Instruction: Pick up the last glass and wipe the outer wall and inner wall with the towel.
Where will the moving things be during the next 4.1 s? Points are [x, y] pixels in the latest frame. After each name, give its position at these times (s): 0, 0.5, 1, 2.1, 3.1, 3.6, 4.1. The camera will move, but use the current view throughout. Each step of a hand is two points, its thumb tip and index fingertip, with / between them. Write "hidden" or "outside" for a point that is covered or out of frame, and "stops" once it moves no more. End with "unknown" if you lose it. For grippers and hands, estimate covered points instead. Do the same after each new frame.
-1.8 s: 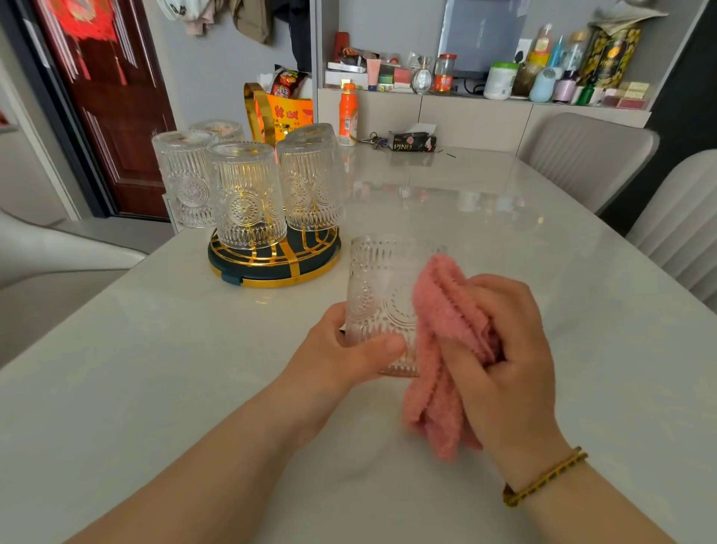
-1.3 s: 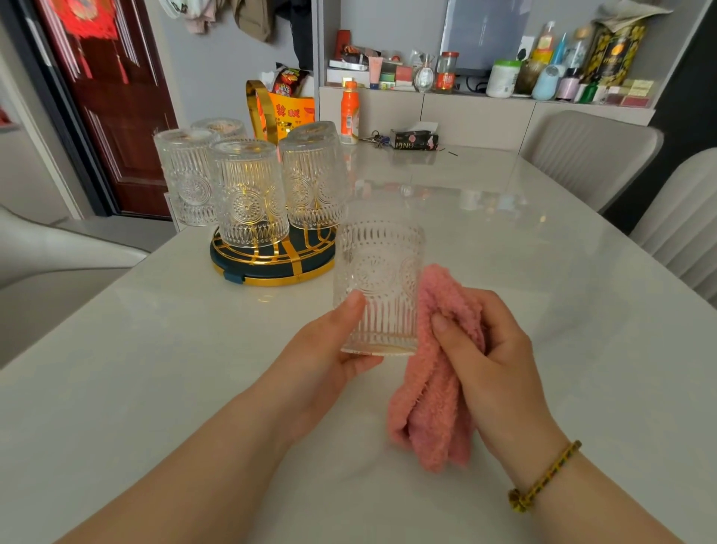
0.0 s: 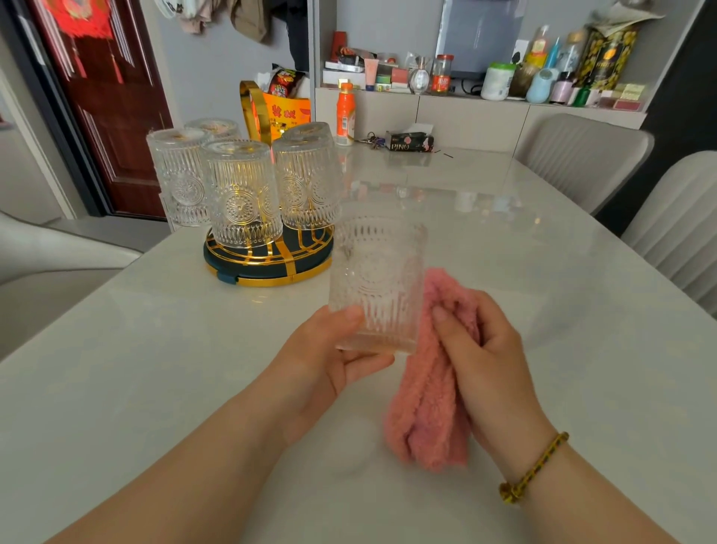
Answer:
clear embossed drinking glass: [378, 283] [391, 277] [384, 299] [386, 284] [399, 298] [373, 282] [404, 304]
pink towel: [432, 370] [438, 358] [444, 355] [429, 363] [458, 348] [433, 361] [463, 343]
left hand: [371, 324]/[388, 301] [367, 313]/[377, 294] [389, 347]/[407, 313] [387, 303]/[375, 287] [399, 345]/[414, 316] [381, 313]/[389, 304] [401, 365]/[407, 320]
right hand: [423, 303]/[427, 304] [439, 308]/[445, 299] [432, 293]/[444, 285] [431, 312]/[438, 304] [446, 284]/[463, 284] [429, 320]/[431, 302] [453, 285]/[469, 272]

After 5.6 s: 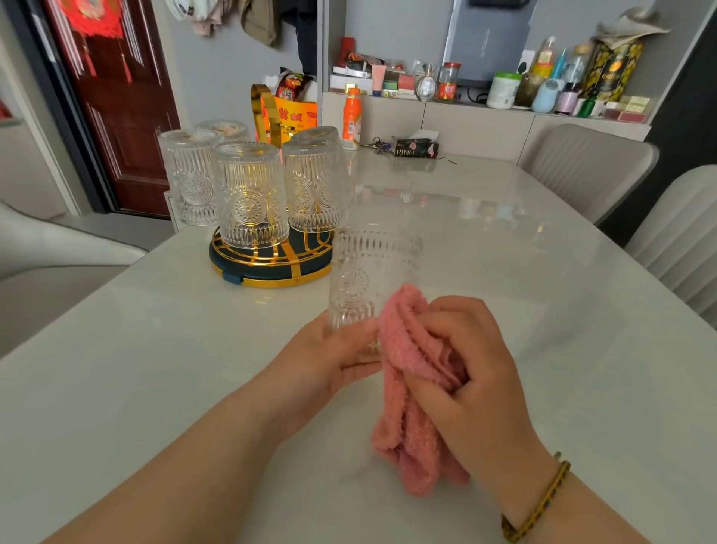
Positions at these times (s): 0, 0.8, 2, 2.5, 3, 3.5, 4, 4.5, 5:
clear embossed drinking glass: [373, 283] [393, 302] [415, 348] [383, 314] [391, 331] [404, 366] [391, 331] [400, 356] [407, 351]
pink towel: [416, 385] [446, 363] [479, 368] [472, 356] [467, 338] [427, 379] [431, 353] [404, 355] [415, 350]
left hand: [398, 321]/[397, 308] [393, 338]/[429, 321] [388, 385]/[402, 320] [351, 324]/[383, 295] [371, 331]/[395, 311] [397, 341]/[404, 341] [370, 302]/[388, 305] [367, 314]/[404, 328] [403, 332]/[403, 306]
right hand: [402, 358]/[399, 322] [434, 318]/[446, 309] [440, 328]/[446, 312] [480, 371]/[441, 306] [467, 332]/[482, 300] [415, 395]/[402, 362] [462, 372]/[402, 316] [400, 383]/[391, 336] [399, 373]/[405, 330]

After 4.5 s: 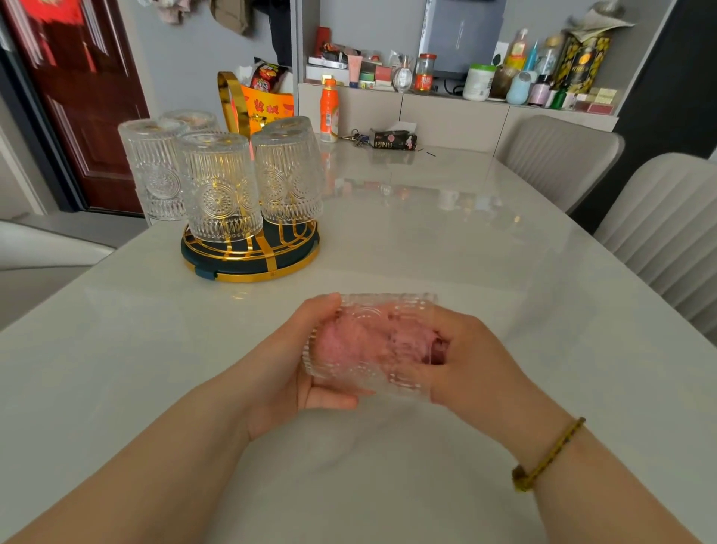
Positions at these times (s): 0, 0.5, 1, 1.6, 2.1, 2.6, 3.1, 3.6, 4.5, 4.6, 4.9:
clear embossed drinking glass: [372, 343] [378, 338] [381, 330] [374, 339] [371, 335] [380, 324] [404, 315] [385, 329] [395, 337] [384, 336] [387, 337]
pink towel: [375, 342] [385, 336] [382, 330] [373, 338] [367, 336] [378, 321] [403, 321] [384, 326] [388, 344] [382, 333] [384, 341]
left hand: [338, 302]/[376, 316] [370, 318]/[374, 294] [358, 298]/[366, 293] [356, 299]/[375, 307] [361, 306]/[372, 297] [347, 328]/[363, 285] [352, 342]/[370, 261] [351, 308]/[392, 292] [365, 373]/[368, 276] [372, 343]/[373, 298] [351, 308]/[374, 270]
right hand: [373, 369]/[361, 323] [371, 360]/[374, 316] [362, 350]/[365, 314] [369, 349]/[362, 297] [365, 352]/[348, 329] [359, 344]/[359, 305] [393, 306]/[367, 283] [363, 341]/[375, 318] [382, 327]/[361, 310] [366, 347]/[361, 323] [369, 333]/[369, 321]

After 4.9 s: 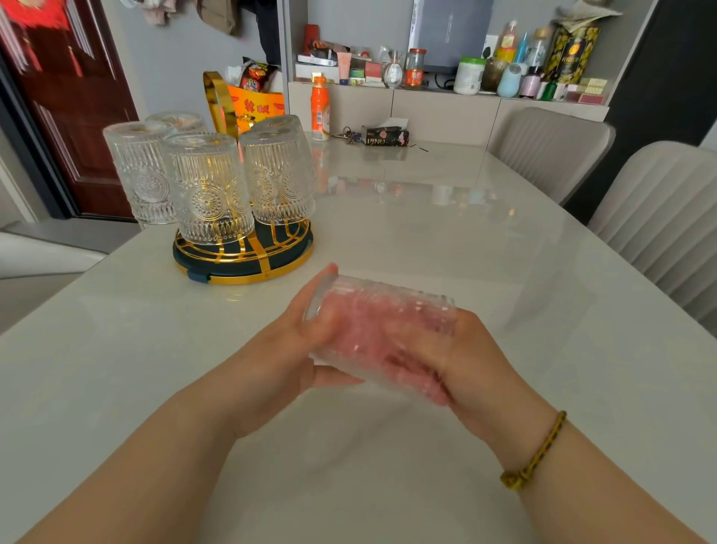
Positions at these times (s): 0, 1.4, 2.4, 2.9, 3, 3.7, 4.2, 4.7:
clear embossed drinking glass: [381, 335] [332, 299] [349, 326] [372, 343] [374, 341] [367, 333] [368, 333] [359, 340]
pink towel: [379, 339] [423, 308] [426, 335] [443, 346] [442, 344] [423, 355] [423, 339] [423, 320]
left hand: [342, 307]/[367, 268] [281, 259]/[328, 257] [309, 283]/[361, 312] [333, 301]/[375, 304] [349, 302]/[360, 292] [344, 276]/[339, 269] [331, 271]/[341, 272] [320, 278]/[354, 298]
right hand: [364, 331]/[363, 319] [436, 267]/[423, 261] [415, 337]/[400, 251] [395, 313]/[402, 282] [394, 310]/[395, 280] [386, 314]/[385, 293] [383, 310]/[386, 287] [396, 317]/[403, 287]

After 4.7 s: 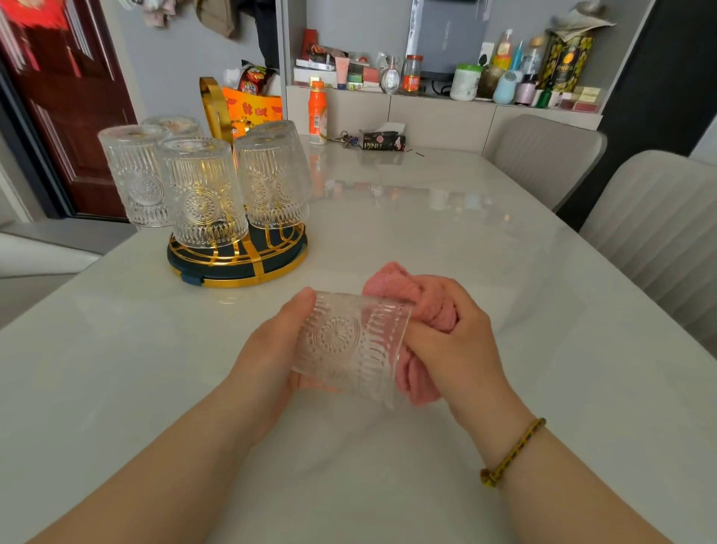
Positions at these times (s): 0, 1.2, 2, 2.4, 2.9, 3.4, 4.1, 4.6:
clear embossed drinking glass: [348, 344] [350, 342] [359, 329] [348, 334] [328, 284] [330, 294] [306, 281] [296, 277]
pink towel: [412, 325] [408, 330] [413, 352] [421, 327] [394, 357] [418, 348] [395, 369] [385, 392]
left hand: [312, 282]/[344, 303] [312, 281]/[344, 295] [319, 277]/[354, 280] [313, 289]/[354, 297] [308, 288]/[331, 248] [355, 339]/[349, 290] [362, 333]/[304, 270] [346, 317]/[294, 263]
right hand: [385, 322]/[392, 292] [384, 320]/[387, 295] [388, 311]/[383, 295] [402, 301]/[412, 282] [391, 307]/[366, 297] [415, 302]/[418, 298] [396, 317]/[389, 303] [378, 326]/[370, 326]

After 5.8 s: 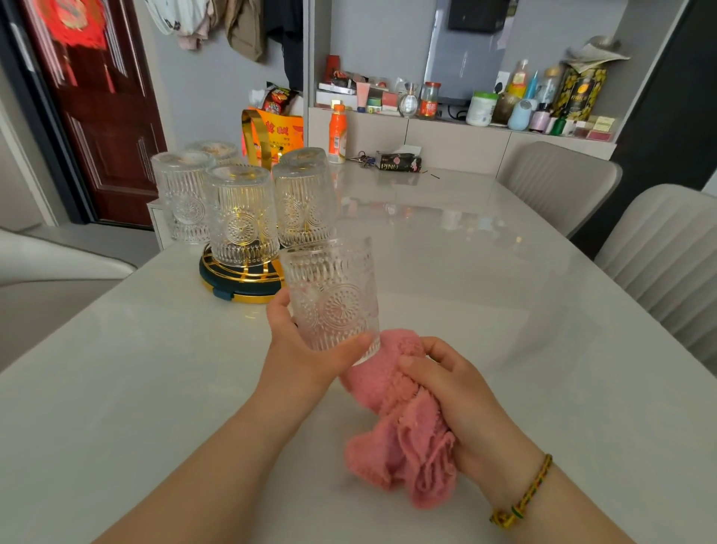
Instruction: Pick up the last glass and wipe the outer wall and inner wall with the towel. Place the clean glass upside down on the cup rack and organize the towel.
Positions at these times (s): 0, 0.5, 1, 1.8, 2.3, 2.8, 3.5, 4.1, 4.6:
clear embossed drinking glass: [332, 298] [246, 172] [267, 42] hidden hidden [279, 147] [279, 147] [279, 147] hidden
pink towel: [401, 417] [359, 342] [362, 343] [363, 332] [363, 331] [363, 340] [440, 395] outside outside
left hand: [380, 335]/[309, 282] [264, 218]/[240, 168] [276, 49]/[229, 6] unknown
right hand: [389, 358]/[392, 354] [376, 298]/[381, 292] [376, 305]/[379, 304] [371, 304]/[373, 305] [366, 301]/[373, 303] [377, 296]/[379, 300] [457, 337]/[466, 340] unknown

